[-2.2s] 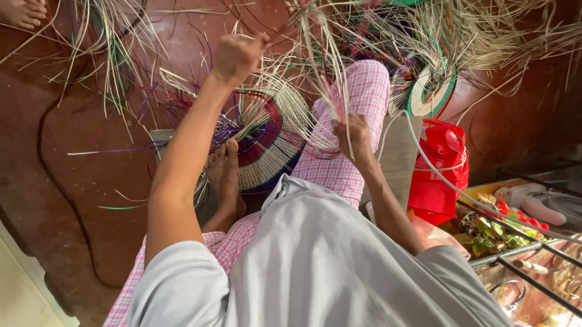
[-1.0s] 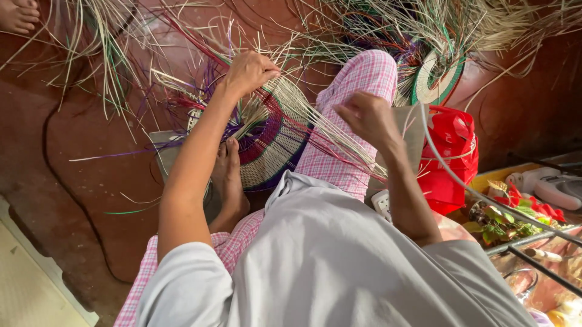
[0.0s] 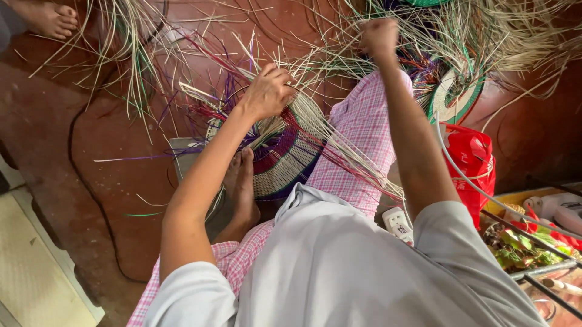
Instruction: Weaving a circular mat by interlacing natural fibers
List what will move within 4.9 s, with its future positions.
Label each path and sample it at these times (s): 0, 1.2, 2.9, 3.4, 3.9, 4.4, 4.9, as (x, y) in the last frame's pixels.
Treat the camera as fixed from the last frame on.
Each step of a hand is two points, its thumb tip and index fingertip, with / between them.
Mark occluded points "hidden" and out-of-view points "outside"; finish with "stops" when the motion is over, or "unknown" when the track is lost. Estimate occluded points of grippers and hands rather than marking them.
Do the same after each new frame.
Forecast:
left hand: (291, 94)/(291, 98) (284, 87)/(279, 89) (284, 88)/(280, 93) (292, 64)/(290, 89) (269, 131)/(270, 137) (268, 134)/(268, 140) (258, 138)/(259, 146)
right hand: (368, 33)/(359, 29) (313, 85)/(298, 87) (296, 62)/(298, 72) (316, 5)/(323, 15) (295, 83)/(294, 89) (302, 86)/(299, 91) (288, 108)/(280, 104)

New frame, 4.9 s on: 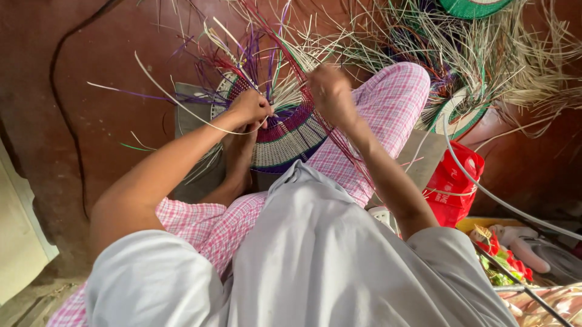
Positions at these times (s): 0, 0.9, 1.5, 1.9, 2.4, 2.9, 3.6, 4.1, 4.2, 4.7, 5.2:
left hand: (272, 109)/(271, 117) (238, 136)/(235, 137) (298, 17)/(300, 23) (284, 38)/(271, 47) (272, 79)/(288, 82) (287, 85)/(289, 81) (297, 92)/(299, 91) (301, 91)/(300, 88) (300, 89)/(300, 87) (305, 87)/(301, 88) (302, 78)/(301, 79)
right hand: (314, 84)/(306, 78) (290, 133)/(285, 121) (328, 77)/(323, 83) (343, 83)/(328, 66) (342, 84)/(320, 66) (338, 82)/(316, 66) (300, 92)/(298, 83) (290, 65)/(296, 66) (300, 72)/(305, 72) (310, 85)/(320, 80) (303, 93)/(309, 88)

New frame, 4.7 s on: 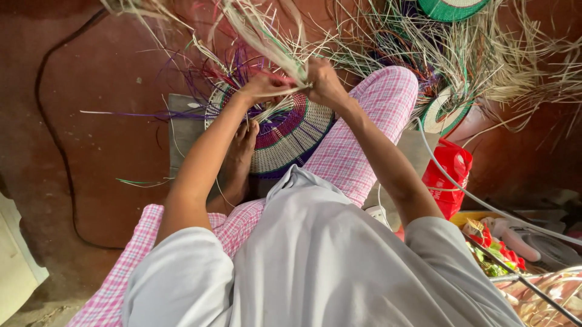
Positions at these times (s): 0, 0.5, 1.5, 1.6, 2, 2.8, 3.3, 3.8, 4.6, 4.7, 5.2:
left hand: (295, 91)/(291, 93) (292, 82)/(290, 84) (289, 85)/(285, 84) (293, 90)/(290, 85) (297, 87)/(292, 85) (306, 88)/(299, 84) (304, 90)/(295, 85) (306, 88)/(296, 82) (305, 89)/(296, 85) (306, 89)/(299, 85) (296, 94)/(292, 89)
right hand: (299, 89)/(309, 84) (293, 97)/(299, 92) (301, 86)/(303, 84) (301, 80)/(303, 78) (299, 87)/(301, 87) (295, 84)/(302, 82) (285, 63)/(289, 64) (300, 79)/(306, 78) (302, 77)/(306, 77) (291, 71)/(294, 68) (302, 86)/(308, 82)

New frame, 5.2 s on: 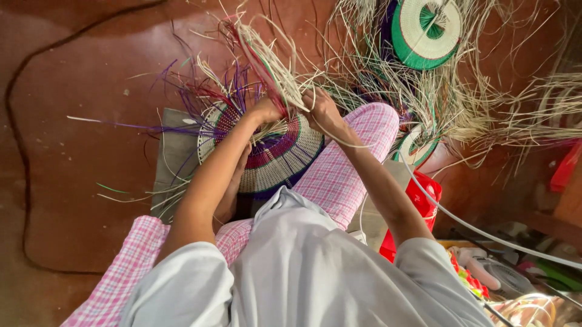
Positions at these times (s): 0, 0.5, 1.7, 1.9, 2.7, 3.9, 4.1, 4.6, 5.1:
left hand: (288, 119)/(284, 114) (294, 115)/(290, 109) (298, 112)/(293, 100) (296, 112)/(292, 99) (294, 112)/(290, 103) (304, 114)/(297, 103) (304, 110)/(298, 99) (306, 108)/(300, 94) (304, 101)/(292, 92)
right hand: (296, 112)/(303, 109) (300, 108)/(306, 108) (296, 100)/(298, 100) (289, 89)/(296, 89) (299, 104)/(304, 103) (299, 98)/(305, 98) (305, 103)/(310, 105) (306, 102)/(305, 103) (302, 95)/(301, 90)

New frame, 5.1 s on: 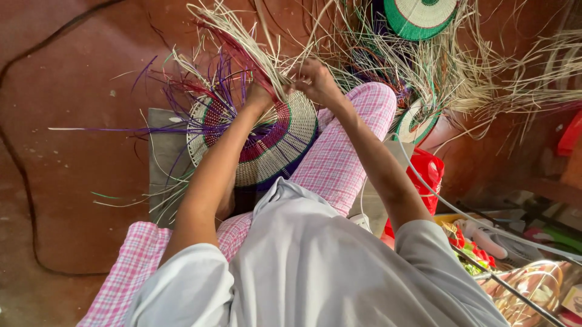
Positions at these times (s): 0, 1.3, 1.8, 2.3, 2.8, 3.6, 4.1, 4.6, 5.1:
left hand: (294, 86)/(281, 77) (296, 94)/(285, 85) (272, 59)/(278, 70) (271, 26)/(268, 39) (238, 4)/(234, 12) (233, 5)/outside (293, 74)/(295, 82) (279, 68)/(276, 83) (295, 89)/(289, 88)
right hand: (290, 80)/(289, 75) (296, 89)/(296, 83) (279, 93)/(289, 69) (323, 92)/(324, 91) (369, 114)/(366, 129) (406, 134)/(417, 122) (299, 96)/(294, 99) (291, 76)/(287, 86) (358, 51)/(350, 48)

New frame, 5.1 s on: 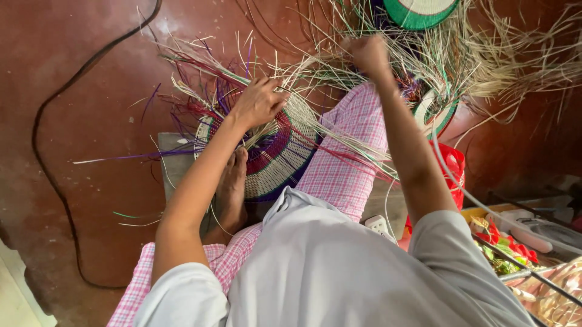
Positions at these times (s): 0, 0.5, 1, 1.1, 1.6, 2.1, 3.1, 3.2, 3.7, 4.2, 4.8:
left hand: (288, 100)/(284, 99) (288, 91)/(280, 93) (277, 85)/(280, 85) (280, 88)/(282, 87) (273, 77)/(271, 85) (286, 93)/(273, 96) (258, 125)/(264, 126) (254, 127)/(261, 127) (243, 134)/(245, 134) (246, 111)/(242, 112) (254, 125)/(253, 126)
right hand: (352, 52)/(343, 51) (295, 88)/(296, 90) (290, 87)/(294, 95) (296, 83)/(295, 89) (284, 77)/(295, 86) (280, 44)/(271, 58) (285, 89)/(286, 89) (289, 90)/(289, 89) (261, 108)/(257, 107) (269, 111)/(271, 111) (269, 114)/(272, 113)

